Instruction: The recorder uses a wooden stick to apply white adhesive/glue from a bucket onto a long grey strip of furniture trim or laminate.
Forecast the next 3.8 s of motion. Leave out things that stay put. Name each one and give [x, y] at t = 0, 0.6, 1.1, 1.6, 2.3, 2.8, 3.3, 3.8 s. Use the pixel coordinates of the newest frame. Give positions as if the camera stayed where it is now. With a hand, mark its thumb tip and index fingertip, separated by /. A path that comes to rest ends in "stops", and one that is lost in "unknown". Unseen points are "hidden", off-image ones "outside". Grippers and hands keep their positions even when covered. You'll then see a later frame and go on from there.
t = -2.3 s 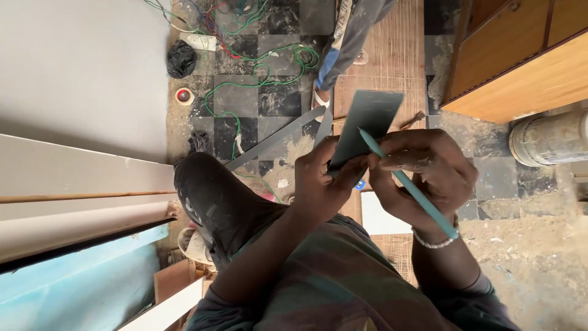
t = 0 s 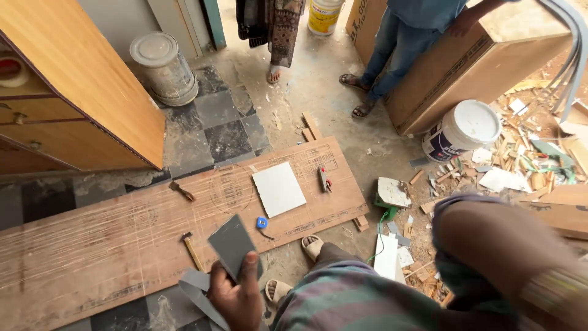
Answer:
long grey laminate strip: [237, 253] [323, 231] [297, 295] [313, 289] [336, 233] [342, 210] [397, 135] [427, 78]
left hand: [249, 252]/[244, 255] outside/[279, 294] unknown
right hand: [417, 173]/[406, 46] [284, 275]/[289, 231] [282, 316]/[279, 276] [291, 318]/[293, 277] [311, 254]/[320, 199] [356, 200]/[354, 195] [405, 132]/[407, 115] [434, 82]/[431, 79]

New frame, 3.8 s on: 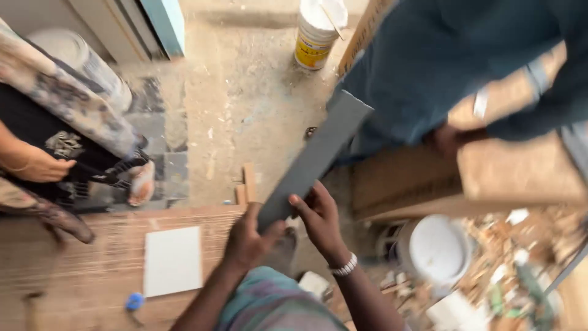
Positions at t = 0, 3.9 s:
long grey laminate strip: [292, 186] outside
right hand: [292, 202]/[295, 191] outside

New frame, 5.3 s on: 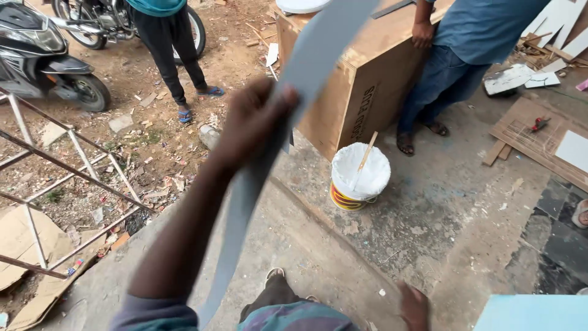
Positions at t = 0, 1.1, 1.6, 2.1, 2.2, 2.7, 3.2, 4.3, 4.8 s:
long grey laminate strip: [266, 152] [285, 185] [302, 165] [262, 140] [260, 134] [268, 148] [254, 163] [310, 176] [299, 164]
wooden glue stick: [366, 156] [366, 156] [366, 156] [366, 156] [366, 156] [366, 156] [366, 156] [345, 145] [375, 142]
right hand: [399, 281]/[393, 286] [344, 131]/[345, 131] [348, 129]/[350, 129] [269, 128]/[268, 134] [262, 122]/[263, 129] [275, 132]/[275, 138] [310, 183]/[319, 188] [359, 129]/[354, 125] [391, 142]/[396, 141]

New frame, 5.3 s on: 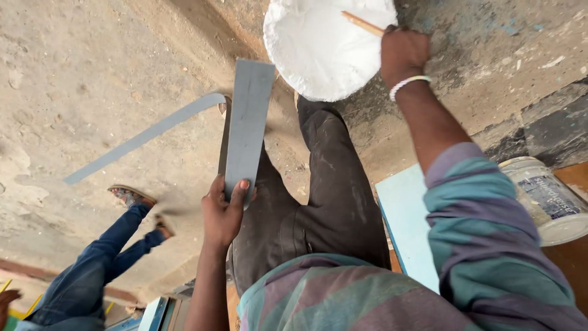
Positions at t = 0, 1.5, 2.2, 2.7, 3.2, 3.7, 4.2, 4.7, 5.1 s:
long grey laminate strip: [243, 161] [218, 181] [230, 156] [248, 136] [283, 123] [280, 128] [282, 133] [324, 165] [335, 178]
wooden glue stick: [367, 26] [353, 149] [367, 177] [391, 197] [418, 201] [416, 203] [423, 224] [483, 238] [462, 294]
left hand: [246, 182]/[244, 187] [218, 204]/[221, 203] [232, 178]/[231, 176] [250, 149]/[234, 149] [284, 140]/[266, 130] [283, 146]/[266, 135] [286, 148]/[271, 139] [318, 191]/[302, 175] [330, 204]/[320, 184]
right hand: [392, 43]/[400, 40] [353, 164]/[362, 158] [363, 179]/[363, 172] [380, 179]/[368, 174] [381, 187]/[377, 176] [387, 192]/[390, 182] [409, 193]/[382, 193] [417, 200]/[438, 177] [410, 222]/[438, 210]

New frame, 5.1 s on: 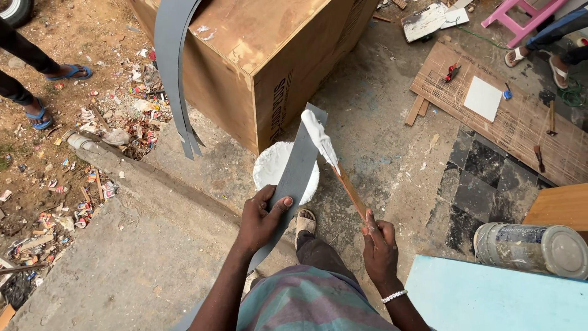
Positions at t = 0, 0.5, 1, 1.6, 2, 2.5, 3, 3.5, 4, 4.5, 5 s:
long grey laminate strip: [291, 187] [291, 176] [295, 172] [307, 182] [307, 181] [310, 182] [316, 199] [307, 201] [312, 197] [313, 205] [297, 197]
wooden glue stick: [345, 182] [363, 213] [357, 209] [383, 154] [358, 184] [363, 197] [388, 170] [420, 119] [365, 205] [392, 148] [369, 155]
left hand: [291, 199]/[286, 198] [289, 189]/[287, 185] [293, 183]/[291, 180] [302, 197]/[300, 196] [304, 196]/[303, 193] [305, 197]/[305, 192] [308, 216]/[305, 201] [301, 218]/[298, 197] [306, 214]/[305, 197] [305, 222]/[306, 203] [292, 213]/[290, 195]
right hand: [364, 231]/[370, 209] [398, 258]/[399, 237] [397, 255]/[387, 243] [411, 212]/[415, 194] [393, 232]/[392, 212] [384, 250]/[390, 229] [422, 217]/[422, 199] [422, 193]/[428, 172] [393, 254]/[398, 234] [429, 190]/[424, 169] [393, 207]/[397, 190]

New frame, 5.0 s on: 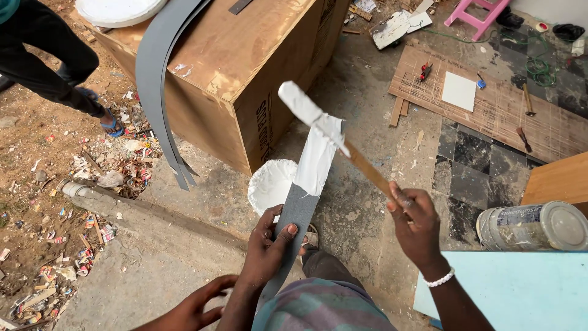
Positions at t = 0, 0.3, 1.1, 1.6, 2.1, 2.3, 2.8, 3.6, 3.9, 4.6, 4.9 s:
long grey laminate strip: [297, 210] [302, 204] [317, 188] [315, 203] [318, 193] [316, 190] [322, 184] [318, 185] [324, 180] [330, 178] [329, 174]
wooden glue stick: [358, 160] [356, 207] [380, 126] [357, 121] [353, 169] [358, 202] [391, 113] [364, 184] [362, 162] [405, 128] [382, 179]
left hand: [294, 225]/[290, 209] [297, 219]/[292, 202] [318, 196]/[307, 185] [312, 218]/[314, 207] [313, 214]/[310, 191] [312, 209]/[311, 188] [315, 209]/[310, 183] [316, 199]/[308, 176] [318, 198]/[310, 173] [325, 195]/[318, 169] [327, 188]/[319, 163]
right hand: [389, 206]/[390, 189] [394, 240]/[395, 224] [346, 194]/[349, 173] [340, 176]/[349, 167] [381, 210]/[378, 189] [394, 240]/[388, 220] [422, 146]/[421, 137] [393, 197]/[386, 183] [385, 198]/[384, 176] [432, 155]/[429, 140] [412, 199]/[406, 184]

